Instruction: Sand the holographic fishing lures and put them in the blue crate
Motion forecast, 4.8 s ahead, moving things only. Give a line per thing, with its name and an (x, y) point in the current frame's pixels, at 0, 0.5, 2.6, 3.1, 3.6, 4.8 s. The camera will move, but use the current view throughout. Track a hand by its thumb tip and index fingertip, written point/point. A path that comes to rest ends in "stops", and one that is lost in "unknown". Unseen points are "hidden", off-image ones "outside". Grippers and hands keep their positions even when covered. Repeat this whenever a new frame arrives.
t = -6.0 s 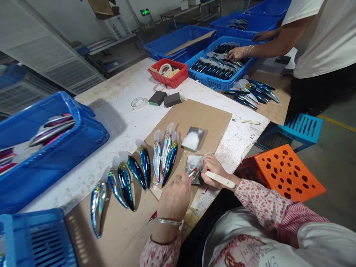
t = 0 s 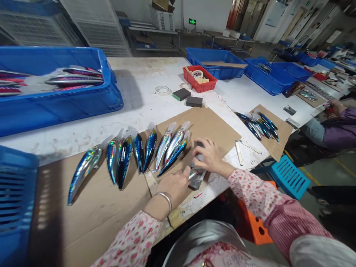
gray and green sanding sponge: (199, 153) (198, 154) (208, 146) (205, 150) (205, 145) (192, 153)
right hand: (195, 160)/(195, 157) (197, 158)/(196, 154) (200, 155)/(201, 151) (199, 157)/(200, 153) (198, 148)/(200, 145) (191, 160)/(192, 156)

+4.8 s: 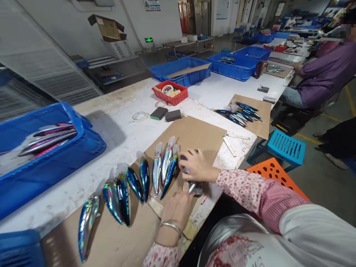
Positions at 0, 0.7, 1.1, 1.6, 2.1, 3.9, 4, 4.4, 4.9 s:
blue and silver holographic fishing lure: (190, 190) (191, 197) (192, 197) (191, 194) (192, 195) hidden (188, 196) (190, 197) (188, 200)
gray and green sanding sponge: (185, 165) (198, 157) (198, 169) (197, 160) (197, 162) (196, 162) (204, 157) (198, 177) (204, 155)
left hand: (191, 192)/(187, 184) (193, 199)/(186, 192) stops
right hand: (186, 171)/(186, 167) (194, 165)/(194, 161) (194, 169)/(194, 165) (194, 171)/(194, 167) (195, 173)/(194, 169) (193, 173)/(194, 164) (198, 163)/(199, 158) (195, 180)/(194, 175) (199, 158)/(198, 154)

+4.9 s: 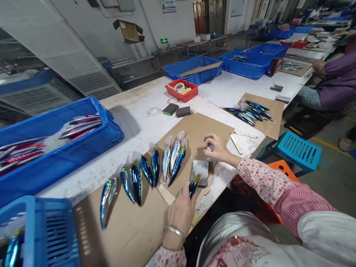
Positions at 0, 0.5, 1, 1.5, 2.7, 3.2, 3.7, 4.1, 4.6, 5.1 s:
gray and green sanding sponge: (210, 148) (192, 160) (195, 158) (197, 159) (197, 156) (200, 161) (195, 163) (197, 159) (191, 164) (206, 167)
left hand: (194, 191)/(189, 183) (191, 191)/(188, 185) (192, 191)/(189, 188) stops
right hand: (205, 151)/(204, 148) (192, 167)/(191, 164) (193, 166)/(193, 162) (192, 168)/(191, 164) (192, 153)/(194, 147) (194, 159)/(195, 153) (187, 160)/(194, 152) (188, 159)/(195, 152) (184, 161)/(191, 152) (198, 162)/(201, 157)

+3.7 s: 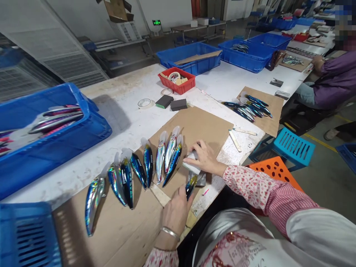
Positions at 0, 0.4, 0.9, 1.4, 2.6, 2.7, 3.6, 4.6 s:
gray and green sanding sponge: (192, 162) (194, 158) (187, 164) (203, 167) (204, 172) (204, 171) (203, 167) (203, 164)
left hand: (190, 193)/(185, 190) (189, 193)/(186, 189) (189, 193)/(185, 191) (190, 192)/(185, 189) (190, 192)/(186, 185) (190, 192)/(186, 185) (190, 191)/(187, 186) (195, 196)/(191, 178)
right hand: (183, 159)/(190, 150) (184, 158)/(191, 150) (179, 161)/(187, 151) (194, 162)/(198, 156) (194, 163)/(197, 159) (195, 163)/(197, 159) (196, 163)/(198, 159) (194, 157)/(197, 154)

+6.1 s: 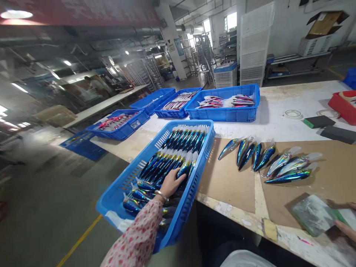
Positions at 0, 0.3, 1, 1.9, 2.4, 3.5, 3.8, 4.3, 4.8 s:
blue and silver holographic fishing lure: (183, 171) (186, 170) (193, 170) hidden hidden hidden hidden hidden hidden
blue and silver holographic fishing lure: (229, 148) (229, 148) hidden (293, 217) (293, 217) (294, 215) (293, 214) (284, 208) (279, 203)
gray and green sanding sponge: hidden hidden outside (334, 206) (324, 210) (340, 201) (341, 200) outside (306, 186)
left hand: (186, 174)/(184, 169) (189, 168)/(186, 161) unknown

